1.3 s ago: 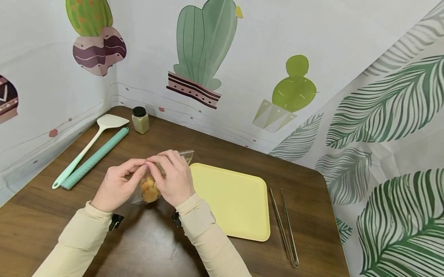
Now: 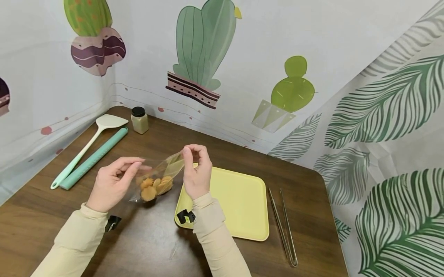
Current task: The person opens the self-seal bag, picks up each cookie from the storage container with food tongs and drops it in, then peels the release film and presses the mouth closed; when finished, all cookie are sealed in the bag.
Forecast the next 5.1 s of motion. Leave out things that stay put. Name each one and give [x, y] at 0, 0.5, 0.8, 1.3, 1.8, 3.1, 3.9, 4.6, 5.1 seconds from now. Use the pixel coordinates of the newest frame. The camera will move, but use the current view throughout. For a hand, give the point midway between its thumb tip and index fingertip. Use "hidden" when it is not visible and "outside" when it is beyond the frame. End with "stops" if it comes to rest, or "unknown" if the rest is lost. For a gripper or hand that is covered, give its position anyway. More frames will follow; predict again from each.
thin release film strip: [177, 154] [190, 151] [195, 150] [199, 150] [207, 150] [212, 153] [219, 164] [225, 173] [225, 173]
left hand: [142, 164] [138, 163] [136, 163] [135, 161] [134, 161] [132, 160] [135, 159] [128, 156] [133, 161]
right hand: [186, 149] [206, 145] [212, 144] [221, 143] [231, 143] [230, 145] [199, 153] [180, 166] [181, 163]

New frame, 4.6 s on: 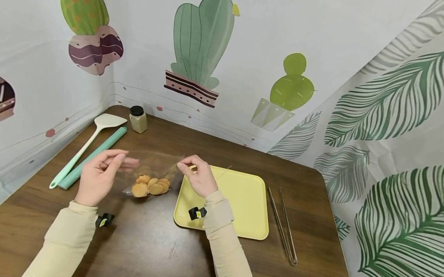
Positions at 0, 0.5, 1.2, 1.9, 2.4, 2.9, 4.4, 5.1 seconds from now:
left hand: [126, 156] [132, 160] [131, 160] [130, 157] [131, 157] [131, 159] [135, 160] [131, 161]
right hand: [178, 165] [179, 162] [180, 160] [180, 159] [181, 157] [181, 159] [166, 164] [169, 168]

